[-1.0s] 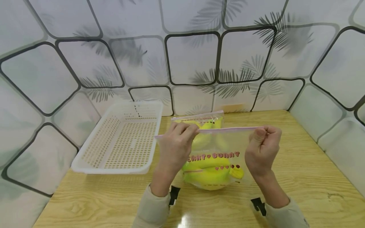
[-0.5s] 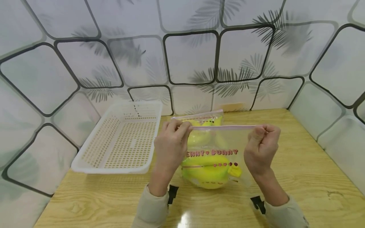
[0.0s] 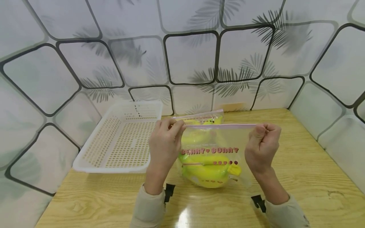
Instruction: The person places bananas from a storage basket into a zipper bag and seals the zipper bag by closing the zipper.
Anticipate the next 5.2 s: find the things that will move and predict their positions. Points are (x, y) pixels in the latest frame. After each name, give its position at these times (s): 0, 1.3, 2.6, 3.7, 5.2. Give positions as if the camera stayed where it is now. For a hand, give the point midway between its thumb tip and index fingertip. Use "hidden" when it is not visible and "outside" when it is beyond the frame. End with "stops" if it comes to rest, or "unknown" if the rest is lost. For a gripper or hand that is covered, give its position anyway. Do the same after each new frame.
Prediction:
clear zipper bag of bananas with pink lettering: (211, 156) (211, 154) (218, 154) (215, 126) (214, 126)
left hand: (185, 125) (169, 122) (200, 159) (196, 133) (192, 148)
right hand: (258, 126) (263, 121) (258, 121) (236, 124) (230, 127)

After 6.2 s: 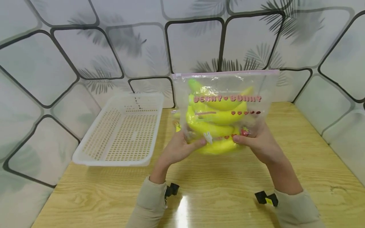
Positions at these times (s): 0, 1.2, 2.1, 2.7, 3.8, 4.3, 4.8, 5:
clear zipper bag of bananas with pink lettering: (222, 115) (223, 120) (224, 116) (224, 123) (221, 120) (227, 124) (247, 122) (253, 119)
left hand: (204, 131) (208, 139) (205, 130) (203, 130) (198, 125) (204, 125) (214, 125) (222, 121)
right hand: (233, 123) (227, 134) (231, 134) (230, 130) (239, 122) (253, 116) (273, 109) (279, 106)

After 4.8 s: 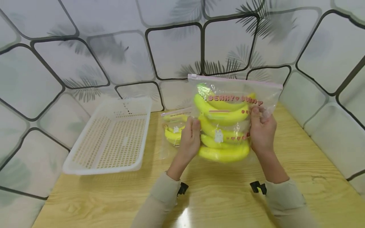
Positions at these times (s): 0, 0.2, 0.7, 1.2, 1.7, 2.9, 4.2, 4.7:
clear zipper bag of bananas with pink lettering: (229, 120) (235, 117) (244, 121) (246, 127) stops
left hand: (199, 125) (207, 121) (223, 119) (238, 129) (238, 130) (241, 130) (219, 127) (197, 135)
right hand: (252, 107) (257, 103) (264, 107) unknown

